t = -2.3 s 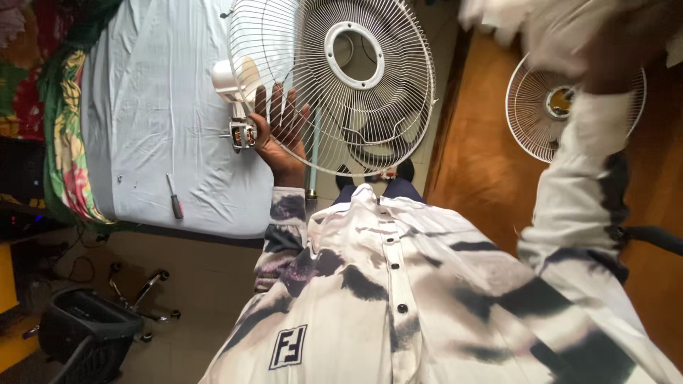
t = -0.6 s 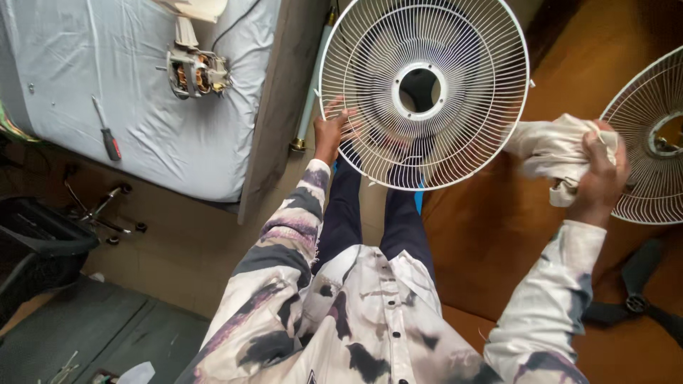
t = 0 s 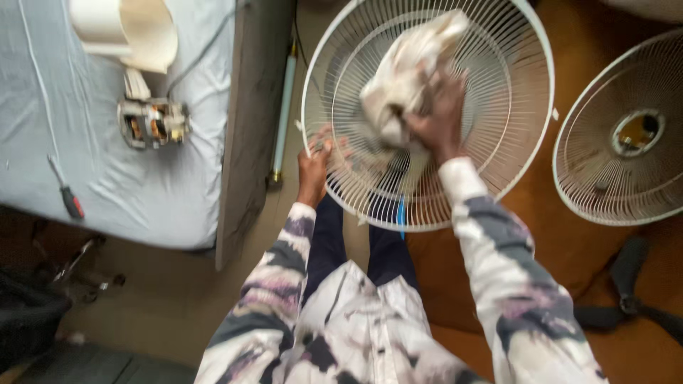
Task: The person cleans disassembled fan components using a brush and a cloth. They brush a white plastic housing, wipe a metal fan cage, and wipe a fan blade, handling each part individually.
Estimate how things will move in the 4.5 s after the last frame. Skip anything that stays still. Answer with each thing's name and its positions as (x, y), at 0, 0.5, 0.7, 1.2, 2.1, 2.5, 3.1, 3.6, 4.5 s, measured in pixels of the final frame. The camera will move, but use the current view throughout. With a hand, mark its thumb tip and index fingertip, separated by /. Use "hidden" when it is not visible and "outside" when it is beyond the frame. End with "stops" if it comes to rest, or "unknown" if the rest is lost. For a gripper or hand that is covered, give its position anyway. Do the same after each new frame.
white wire fan guard with open center: (427, 107) (442, 127) (451, 130) (447, 116) (453, 114) (433, 84) (420, 115) (415, 112) (416, 150)
white cleaning cloth: (408, 75) (437, 100) (365, 132) (411, 62) (476, 23) (423, 132) (383, 146) (422, 103) (500, 84)
left hand: (330, 144)/(331, 129) (349, 134)/(355, 123) (351, 134)/(357, 125) (349, 120)/(359, 116) (351, 124)/(361, 119) (323, 116)/(337, 108) (314, 133)/(329, 125) (309, 127)/(325, 118) (297, 151)/(318, 143)
right hand: (393, 115)/(418, 73) (441, 83)/(465, 60) (370, 141)/(362, 116) (403, 83)/(420, 54) (464, 29)/(470, 20) (418, 151)/(418, 134) (383, 149)/(391, 131) (413, 114)/(420, 96) (487, 97)/(502, 77)

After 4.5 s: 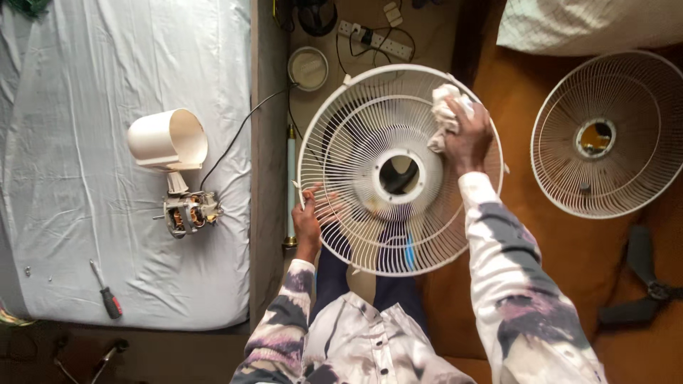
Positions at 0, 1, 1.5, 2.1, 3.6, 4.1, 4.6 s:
white wire fan guard with open center: (400, 172) (396, 136) (404, 137) (431, 145) (378, 144) (380, 148) (400, 140)
white cleaning cloth: (448, 112) (435, 165) (430, 159) (414, 160) (337, 203) (421, 186) (400, 197)
left hand: (307, 191)/(321, 184) (304, 175)/(315, 162) (301, 176)/(318, 165) (321, 182)/(336, 170) (303, 190)/(309, 179) (294, 194)/(305, 184) (311, 193)/(306, 175)
right hand: (442, 123)/(447, 107) (418, 176)/(435, 159) (420, 175)/(433, 159) (415, 172)/(425, 161) (341, 220)/(342, 200) (422, 189)/(433, 172) (394, 207)/(404, 187)

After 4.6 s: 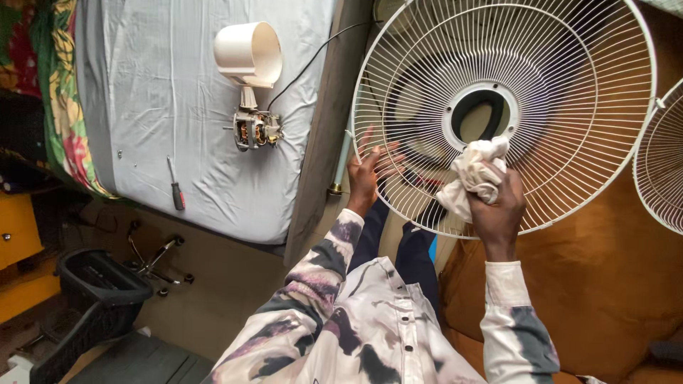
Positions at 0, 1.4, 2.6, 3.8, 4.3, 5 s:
white wire fan guard with open center: (496, 107) (490, 103) (529, 109) (541, 295) (559, 293) (569, 307)
white cleaning cloth: (476, 174) (475, 173) (507, 265) (481, 350) (497, 351) (650, 360)
black three-blade fan propeller: (667, 350) (667, 350) (667, 350) (667, 350) (667, 350) outside
left hand: (376, 147)/(374, 127) (382, 149)/(374, 133) (391, 143)/(388, 127) (495, 257)/(507, 240) (488, 250)/(499, 231) (580, 240)/(582, 229)
right hand: (465, 183)/(484, 164) (460, 182)/(478, 166) (509, 260)/(527, 256) (504, 349)/(501, 353) (521, 353)/(531, 365) (682, 371)/outside

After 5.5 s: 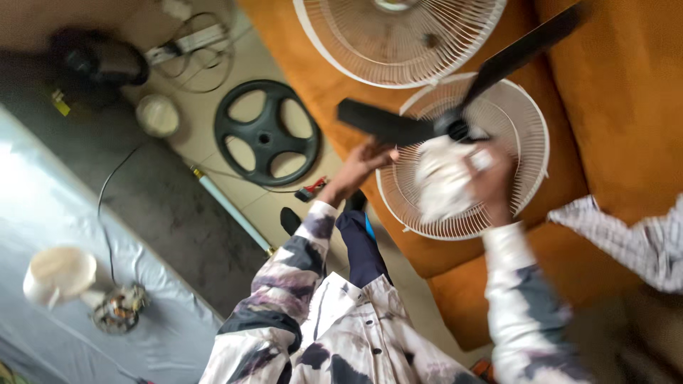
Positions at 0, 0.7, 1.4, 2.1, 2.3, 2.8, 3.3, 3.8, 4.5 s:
white cleaning cloth: (446, 177) (217, 248) (165, 246) (174, 225) (165, 231) (176, 241) (207, 229) (179, 235) (177, 240)
black three-blade fan propeller: (455, 126) (244, 189) (223, 232) (228, 233) (223, 230) (223, 233) (227, 228) stops
left hand: (392, 151)/(397, 136) (208, 214)/(213, 195) (184, 257)/(184, 242) (194, 257)/(188, 243) (193, 257)/(184, 245) (193, 258)/(181, 246) (198, 253)/(187, 243) stops
right hand: (461, 154)/(473, 145) (214, 230)/(216, 217) (165, 252)/(169, 242) (186, 252)/(187, 247) (176, 252)/(178, 246) (195, 249)/(192, 245) (209, 234)/(210, 227) (203, 251)/(197, 244) (195, 253)/(188, 247)

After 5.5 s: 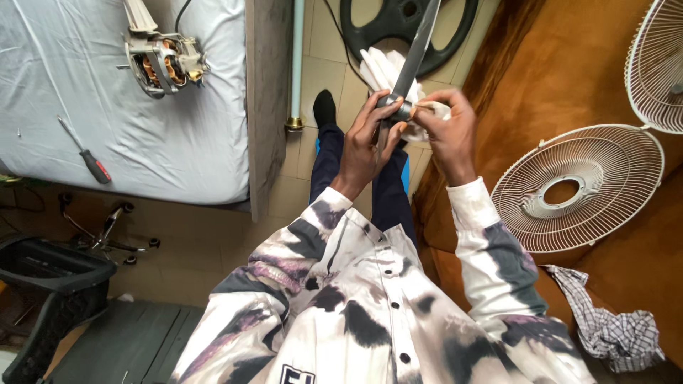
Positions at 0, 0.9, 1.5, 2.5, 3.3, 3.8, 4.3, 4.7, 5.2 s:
white cleaning cloth: (400, 87) (418, 72) (417, 120) (431, 78) (416, 83) (419, 94) (434, 153) (444, 63) (424, 62)
black three-blade fan propeller: (397, 108) (400, 99) (403, 94) (405, 113) (397, 95) (410, 104) (381, 71) (377, 75) (385, 80)
left hand: (398, 128)/(395, 102) (404, 120)/(404, 93) (406, 116)/(404, 88) (404, 126)/(404, 107) (397, 118)/(398, 102) (408, 131)/(414, 117) (356, 83)/(362, 57) (351, 83)/(362, 59) (360, 85)/(371, 62)
right hand: (416, 112)/(420, 104) (421, 105)/(424, 101) (420, 108)/(420, 101) (420, 124)/(424, 113) (409, 122)/(420, 106) (437, 115)/(435, 116) (444, 143)/(445, 136) (440, 96)/(444, 95) (428, 93)/(452, 84)

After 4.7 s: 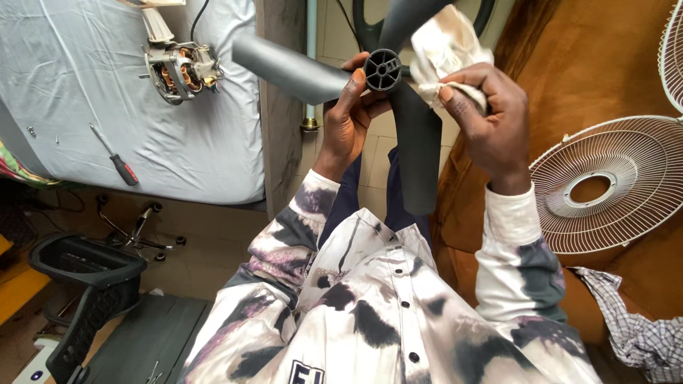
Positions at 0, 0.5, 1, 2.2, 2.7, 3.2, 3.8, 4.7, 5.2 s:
white cleaning cloth: (448, 55) (428, 54) (440, 65) (414, 65) (406, 57) (419, 68) (413, 70) (408, 80) (436, 85)
black three-blade fan propeller: (382, 70) (390, 75) (401, 83) (396, 80) (393, 82) (391, 84) (387, 110) (391, 106) (391, 91)
left hand: (356, 79)/(367, 54) (365, 80)/(376, 57) (381, 88)/(386, 67) (391, 100)/(387, 73) (393, 106)/(391, 79) (396, 107)/(391, 82) (393, 117)/(402, 91) (388, 115)/(395, 92) (371, 100)/(382, 71)
right hand: (445, 89)/(449, 88) (433, 87)/(457, 77) (437, 86)/(435, 76) (398, 99)/(407, 82) (405, 88)/(412, 78) (413, 98)/(413, 88) (416, 119)/(418, 108) (412, 131)/(417, 130) (426, 110)/(438, 104)

